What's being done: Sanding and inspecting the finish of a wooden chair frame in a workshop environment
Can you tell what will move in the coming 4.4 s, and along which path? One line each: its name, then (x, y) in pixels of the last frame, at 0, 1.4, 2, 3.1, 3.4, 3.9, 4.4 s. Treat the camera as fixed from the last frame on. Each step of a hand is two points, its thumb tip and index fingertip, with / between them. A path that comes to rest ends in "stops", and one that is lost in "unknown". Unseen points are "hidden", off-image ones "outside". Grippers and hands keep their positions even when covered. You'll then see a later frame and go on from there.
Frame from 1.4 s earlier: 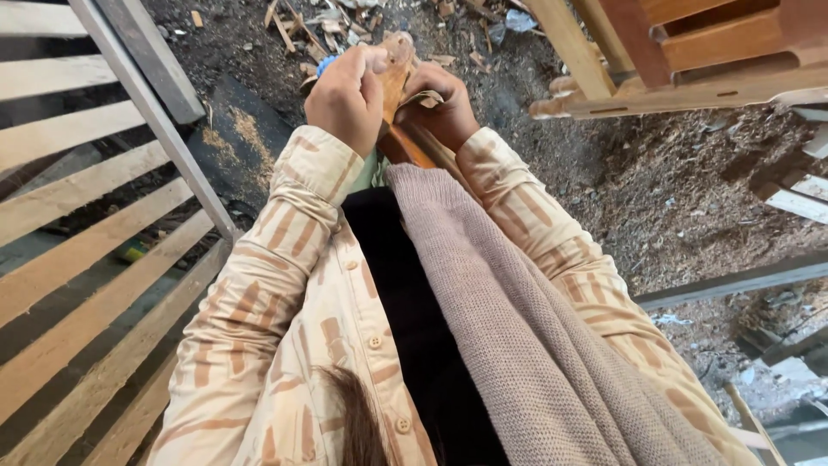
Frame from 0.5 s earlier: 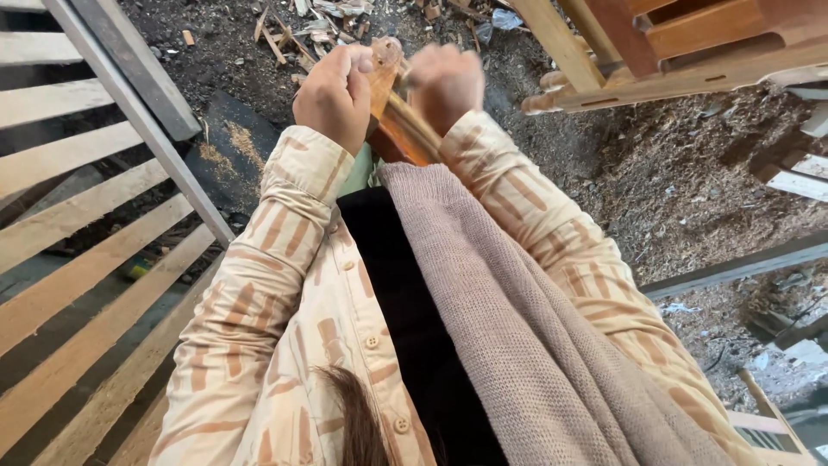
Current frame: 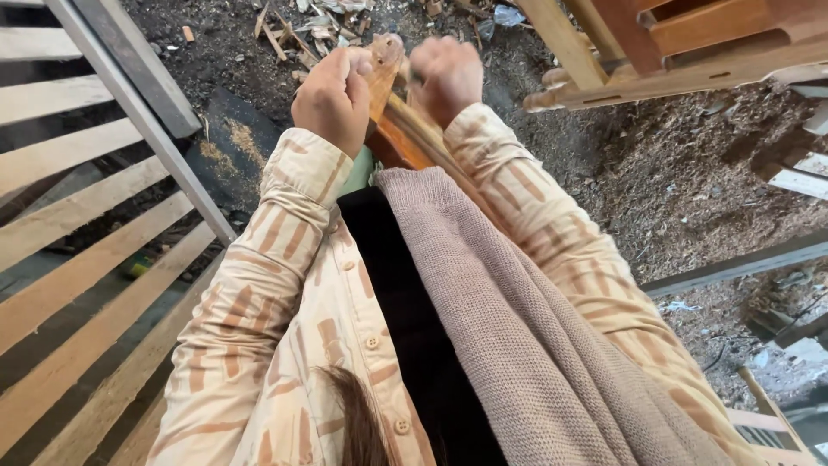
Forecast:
varnished wooden frame with slats and curved orange top panel: (411, 137) (417, 152) (411, 150) (422, 150) (428, 144) (468, 131) (478, 120)
folded dark sandpaper: (406, 80) (411, 117) (414, 117) (401, 109) (440, 68) (411, 140) (392, 123)
left hand: (350, 76)/(366, 72) (355, 79)/(370, 68) (353, 76)/(370, 65) (352, 67)/(366, 61) (382, 111)/(378, 127) (347, 64)/(363, 72) (323, 73)/(319, 38)
right hand: (416, 72)/(421, 88) (383, 128)/(391, 121) (384, 114)/(390, 113) (376, 113)/(378, 103) (425, 71)/(425, 65) (386, 131)/(376, 112) (376, 127)/(369, 112)

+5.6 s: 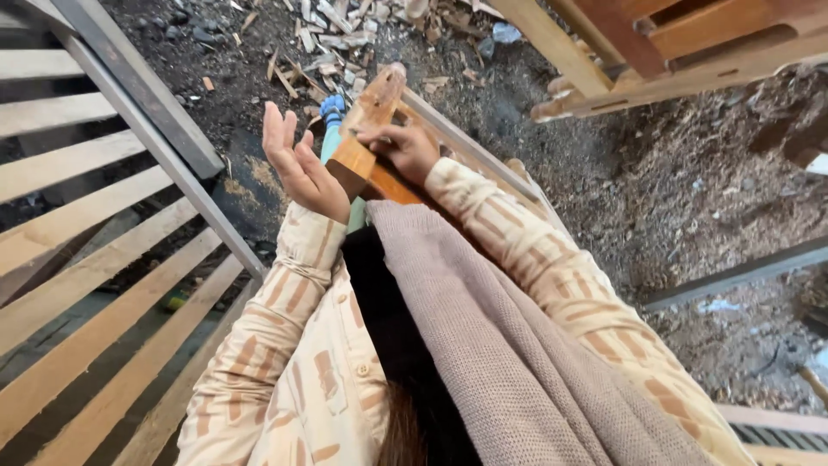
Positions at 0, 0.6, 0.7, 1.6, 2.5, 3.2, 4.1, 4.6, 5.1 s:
varnished wooden frame with slats and curved orange top panel: (401, 189) (409, 194) (418, 189) (420, 188) (422, 188) (403, 181) (413, 162) (466, 186) (493, 208)
folded dark sandpaper: (384, 142) (392, 149) (389, 129) (387, 144) (394, 130) (391, 138) (425, 104) (482, 97) (412, 100)
left hand: (293, 147)/(270, 116) (296, 146)/(279, 114) (296, 148)/(281, 116) (299, 146)/(285, 113) (301, 145)/(292, 113) (301, 141)/(290, 111) (355, 131)/(346, 142) (392, 116)/(398, 128) (400, 131)/(386, 35)
right hand: (360, 157)/(355, 151) (373, 153)/(365, 144) (383, 143)/(372, 136) (366, 149)/(359, 136) (379, 145)/(373, 136) (375, 146)/(365, 138) (420, 102)/(413, 93) (488, 78)/(486, 65) (415, 78)/(413, 83)

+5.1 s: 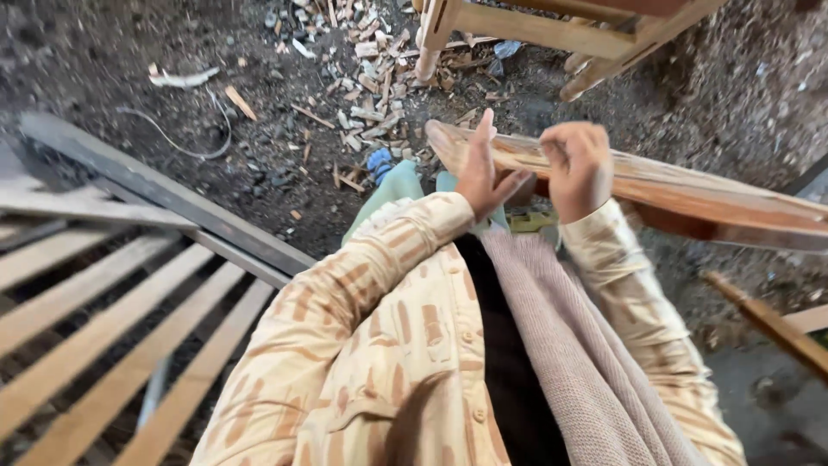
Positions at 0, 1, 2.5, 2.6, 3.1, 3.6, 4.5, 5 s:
varnished wooden frame with slats and curved orange top panel: (653, 194) (611, 141) (597, 165) (595, 167) (598, 183) (625, 178) (595, 187) (609, 189)
folded dark sandpaper: (550, 150) hidden (500, 161) (508, 160) (540, 160) (501, 164) (525, 143) (528, 163)
left hand: (529, 174)/(490, 115) (480, 160)/(494, 153) (507, 168)/(508, 165) (514, 175)/(515, 164) (552, 166)/(547, 164) (518, 165)/(524, 168) (525, 158)/(530, 157) (537, 174)/(527, 162)
right hand: (545, 135)/(547, 138) (541, 159)/(585, 161) (560, 204)/(598, 229) (559, 203)/(600, 227) (556, 202)/(598, 228) stops

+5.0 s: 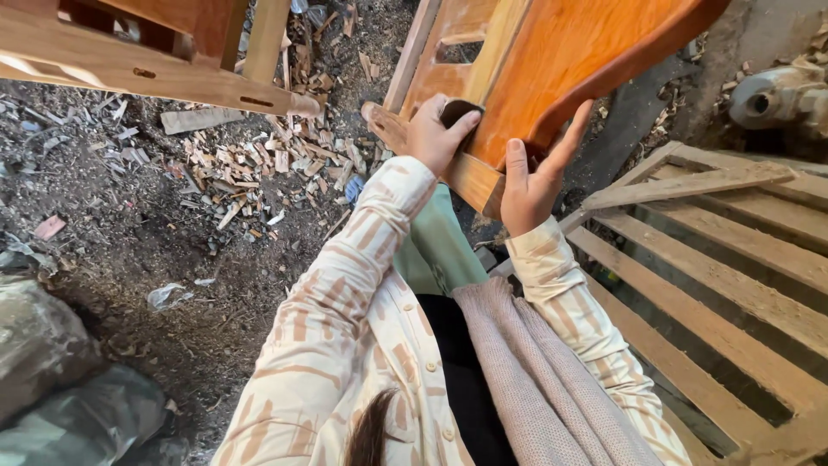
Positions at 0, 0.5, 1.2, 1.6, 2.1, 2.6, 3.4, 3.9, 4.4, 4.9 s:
varnished wooden frame with slats and curved orange top panel: (543, 58) (551, 62) (572, 43) (608, 4) outside outside outside outside outside outside
folded dark sandpaper: (461, 119) (486, 56) (477, 111) (509, 53) (485, 58) outside outside outside outside outside
left hand: (478, 113)/(459, 119) (505, 53)/(492, 41) (499, 97)/(487, 82) (535, 37)/(512, 33) (523, 40)/(502, 37) outside outside outside outside outside
right hand: (522, 139)/(588, 107) (521, 140)/(589, 109) (563, 120)/(612, 98) (605, 65)/(677, 66) (582, 67)/(663, 58) (547, 54)/(636, 41) (531, 41)/(637, 33) (539, 58)/(641, 39) (551, 50)/(642, 30) (552, 41)/(652, 31)

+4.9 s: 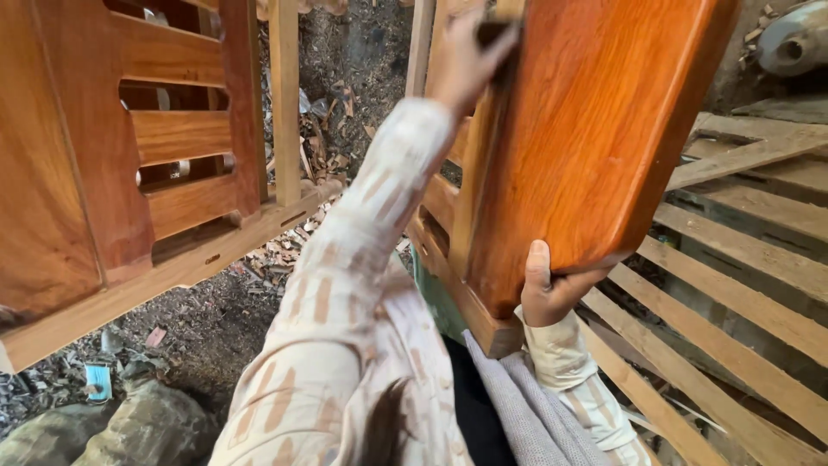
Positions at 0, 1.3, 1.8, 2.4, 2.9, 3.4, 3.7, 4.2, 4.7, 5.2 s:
varnished wooden frame with slats and curved orange top panel: (563, 129) (561, 117) (560, 116) (562, 134) (538, 173) (542, 200) (532, 207) (521, 227) (492, 228) (507, 213)
folded dark sandpaper: (498, 41) (488, 49) (494, 51) (500, 53) (469, 234) (490, 191) (474, 257) (485, 187) (433, 297) (423, 213)
left hand: (524, 28)/(503, 19) (508, 35)/(494, 27) unknown
right hand: (536, 229)/(619, 229) (525, 227)/(612, 225) (520, 237)/(608, 236) (538, 224)/(621, 229) (558, 222)/(635, 226) (579, 225)/(652, 228) (580, 224)/(654, 231) (573, 211)/(650, 222) (561, 205)/(634, 216) (537, 228)/(607, 229)

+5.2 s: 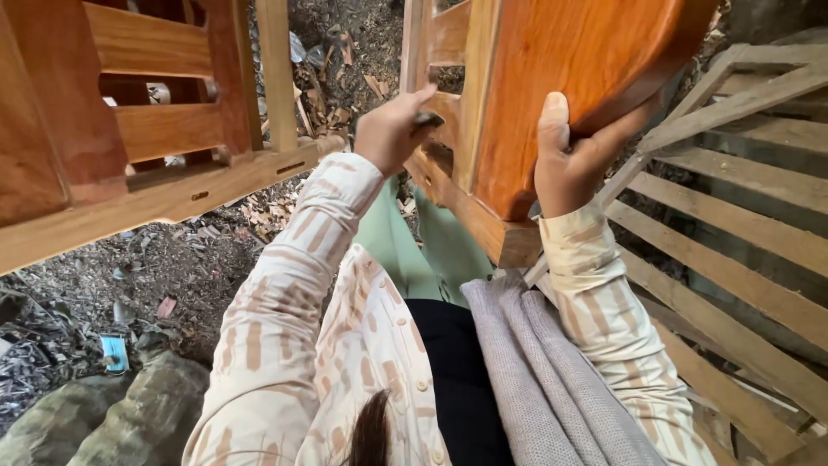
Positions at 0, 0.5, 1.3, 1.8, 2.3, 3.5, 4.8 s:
varnished wooden frame with slats and curved orange top panel: (524, 84) (508, 96) (501, 103) (507, 110) (506, 116) (527, 68) (539, 23)
folded dark sandpaper: (426, 120) (444, 178) (437, 189) (449, 180) (454, 157) (455, 103) (433, 127)
left hand: (437, 122)/(436, 94) (463, 177)/(454, 173) (452, 184)/(445, 188) (466, 174)/(458, 178) (471, 156)/(463, 158) (481, 100)/(472, 103) (442, 134)/(456, 90)
right hand: (562, 101)/(653, 83) (548, 99)/(642, 77) (539, 101)/(635, 81) (560, 94)/(650, 79) (559, 94)/(649, 82) (550, 95)/(642, 74) (545, 113)/(646, 89)

